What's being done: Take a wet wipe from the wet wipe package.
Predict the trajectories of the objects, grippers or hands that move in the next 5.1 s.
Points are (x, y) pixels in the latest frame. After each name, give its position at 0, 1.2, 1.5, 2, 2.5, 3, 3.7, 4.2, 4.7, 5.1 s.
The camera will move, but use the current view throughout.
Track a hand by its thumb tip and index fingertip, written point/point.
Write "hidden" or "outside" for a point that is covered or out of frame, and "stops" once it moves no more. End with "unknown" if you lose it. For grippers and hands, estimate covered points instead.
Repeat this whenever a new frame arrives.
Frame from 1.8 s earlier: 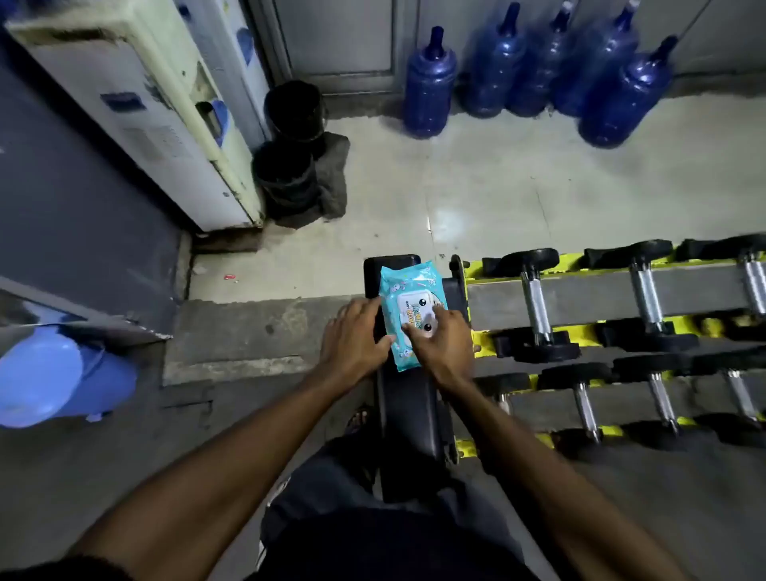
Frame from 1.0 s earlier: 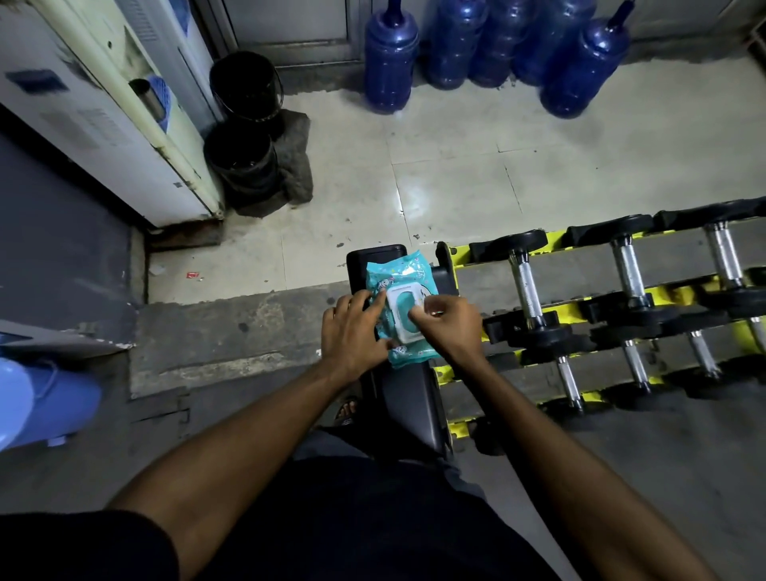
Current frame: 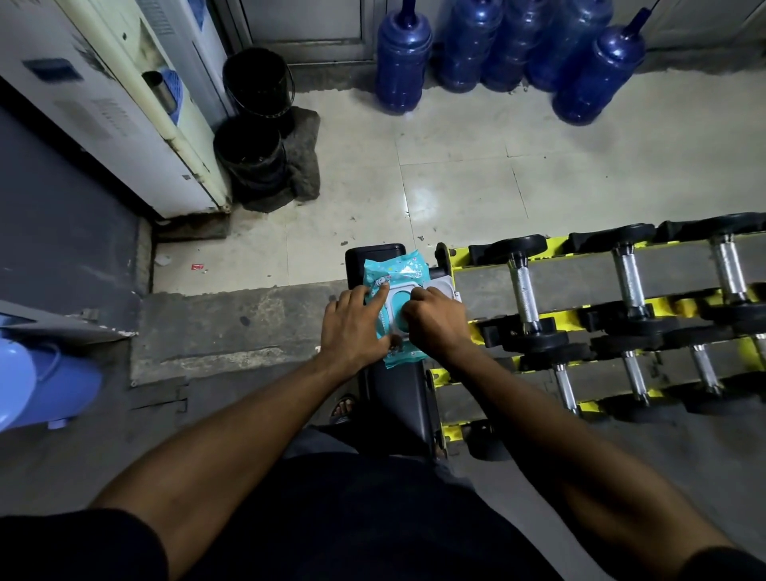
white wet wipe: hidden (409, 320) (411, 317) (414, 318) (413, 316) (416, 316) (424, 308) (440, 298) (476, 279) (477, 307)
left hand: (398, 336)/(380, 280) (402, 335)/(383, 278) (404, 336)/(382, 279) (404, 336)/(384, 281) (405, 337)/(384, 280) (406, 335)/(385, 279) (405, 335)/(384, 280) (404, 336)/(385, 281) (405, 336)/(385, 282) (407, 337)/(401, 288)
right hand: (408, 328)/(410, 319) (416, 318)/(417, 318) (411, 324)/(407, 298) (415, 329)/(410, 304) (424, 330)/(414, 300) (429, 318)/(427, 312) (437, 305)/(432, 304) (464, 292)/(462, 290) (510, 264)/(511, 258) (511, 295)/(515, 287)

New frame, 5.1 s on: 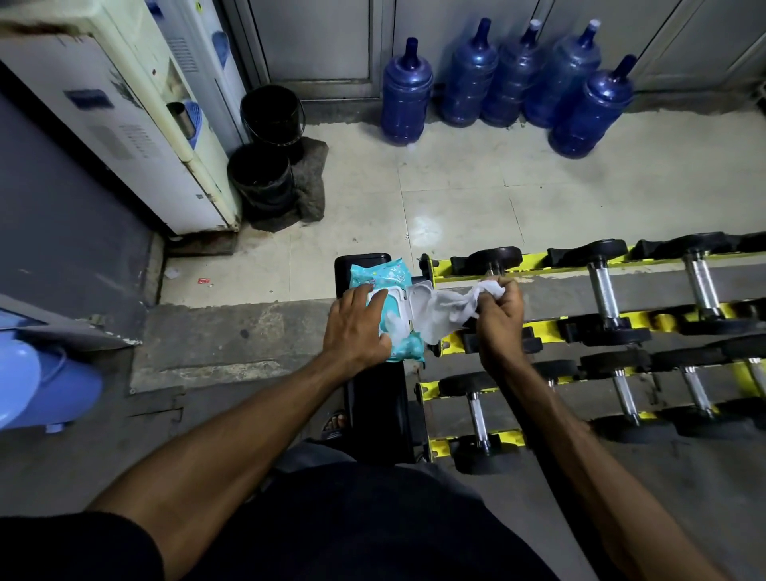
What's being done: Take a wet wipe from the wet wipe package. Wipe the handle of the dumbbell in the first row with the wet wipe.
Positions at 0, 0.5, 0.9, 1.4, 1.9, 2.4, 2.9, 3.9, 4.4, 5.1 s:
white wet wipe: (449, 307) (452, 357) (464, 384) (489, 449) (531, 409) (581, 369) (548, 332) (519, 321) (508, 304) (498, 324)
left hand: (385, 335)/(382, 290) (441, 359)/(440, 353) (462, 382)/(453, 375) (489, 449)/(489, 437) (526, 411)/(519, 403) (577, 372)/(576, 369) (526, 357)/(516, 339) (511, 351)/(510, 340) (512, 353)/(510, 341) (512, 357)/(510, 343)
right hand: (480, 296)/(482, 287) (468, 350)/(478, 344) (467, 411)/(466, 373) (502, 449)/(514, 448) (531, 426)/(532, 407) (585, 362)/(579, 358) (547, 338)/(548, 332) (527, 331)/(531, 320) (509, 312)/(504, 307) (502, 320)/(498, 319)

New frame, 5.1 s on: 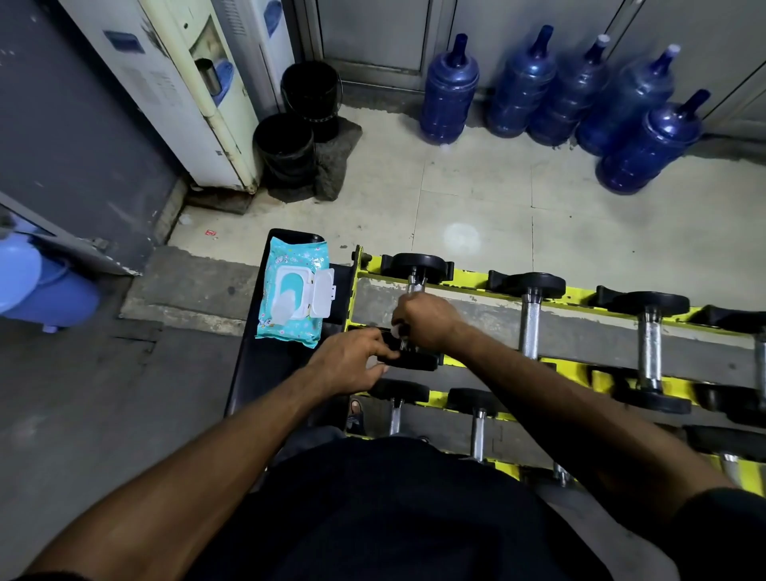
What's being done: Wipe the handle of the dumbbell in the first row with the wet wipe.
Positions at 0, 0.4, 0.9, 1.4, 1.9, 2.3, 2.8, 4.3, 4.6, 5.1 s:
white wet wipe: (396, 331) (423, 324) (423, 330) (408, 327) (396, 331) (422, 320) (414, 331) (427, 325) (427, 306) (420, 292)
right hand: (400, 328)/(399, 327) (427, 338)/(428, 330) (431, 345)/(430, 333) (411, 329)/(405, 324) (400, 326)/(400, 325) (428, 328)/(429, 319) (418, 337)/(410, 333) (426, 322)/(425, 319) (426, 316)/(419, 303) (421, 300)/(420, 287)

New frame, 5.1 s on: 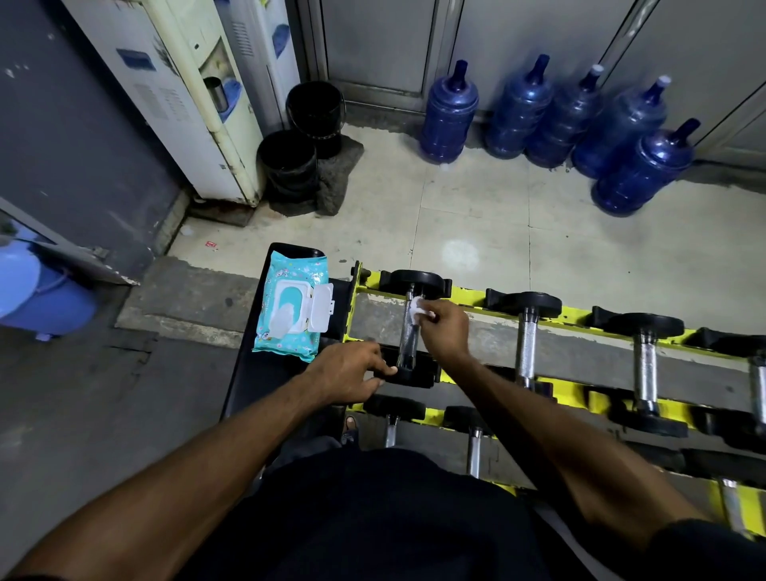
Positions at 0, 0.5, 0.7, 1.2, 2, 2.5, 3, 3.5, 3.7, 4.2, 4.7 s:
white wet wipe: (418, 309) hidden hidden hidden (424, 339) (405, 326) (408, 333) (412, 341) (413, 344) (417, 350) (419, 347)
right hand: (419, 317)/(419, 304) (409, 317)/(411, 302) (399, 340)/(395, 327) (407, 319)/(407, 316) (421, 343)/(421, 339) (403, 327)/(406, 326) (407, 342)/(401, 332) (403, 337)/(399, 333) (420, 353)/(425, 356) (417, 361)/(421, 359) (398, 333)/(399, 325)

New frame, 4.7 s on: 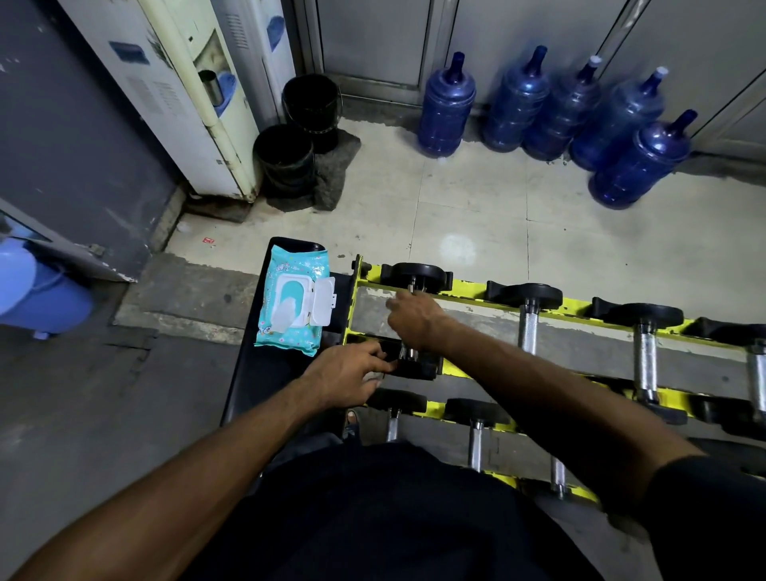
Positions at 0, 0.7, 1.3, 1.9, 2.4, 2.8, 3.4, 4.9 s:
white wet wipe: (421, 339) (424, 334) (394, 345) (424, 350) (468, 363) (528, 383) (563, 394) (536, 370)
left hand: (381, 380)/(395, 364) (383, 382)/(399, 363) (381, 380)/(398, 363) (392, 371)/(400, 358) (462, 379)/(467, 355) (523, 392)/(522, 383) (561, 399)/(564, 379) (531, 394)/(522, 385)
right hand: (400, 326)/(401, 318) (419, 352)/(418, 344) (400, 344)/(401, 344) (429, 358)/(424, 346) (471, 370)/(474, 359) (529, 388)/(527, 377) (564, 393)/(568, 385) (543, 374)/(544, 379)

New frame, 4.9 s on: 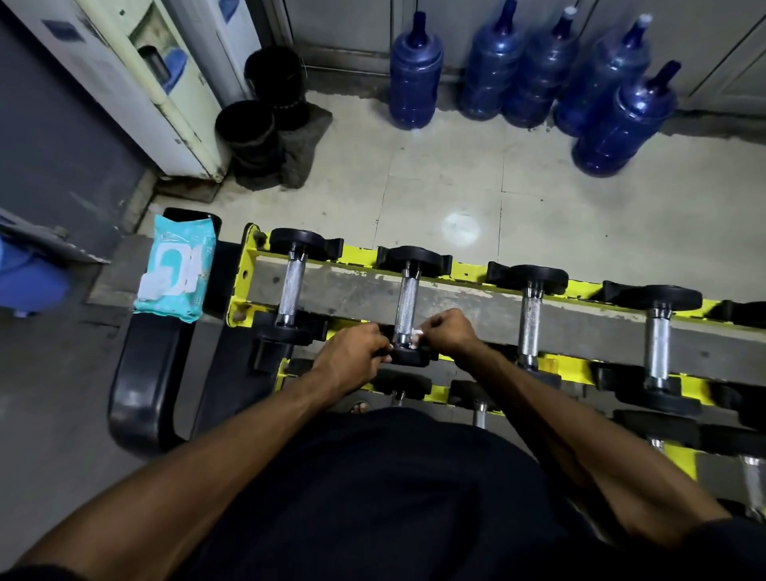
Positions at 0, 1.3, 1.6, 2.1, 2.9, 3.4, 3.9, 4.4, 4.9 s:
white wet wipe: (415, 335) hidden hidden (401, 331) (416, 323) (418, 312) (410, 314) (414, 315) (418, 317)
left hand: (390, 358)/(386, 349) (374, 381)/(381, 362) (372, 383)/(380, 363) (379, 379)/(392, 345) (379, 371)/(391, 347) (379, 366)/(392, 347) (376, 363)/(390, 349) stops
right hand: (423, 340)/(421, 345) (389, 338)/(390, 335) (387, 338)/(388, 331) (411, 335)/(398, 328) (413, 336)/(422, 326) (418, 315)/(420, 309) (408, 316)/(410, 308) (394, 321)/(391, 322) (396, 314)/(391, 314)

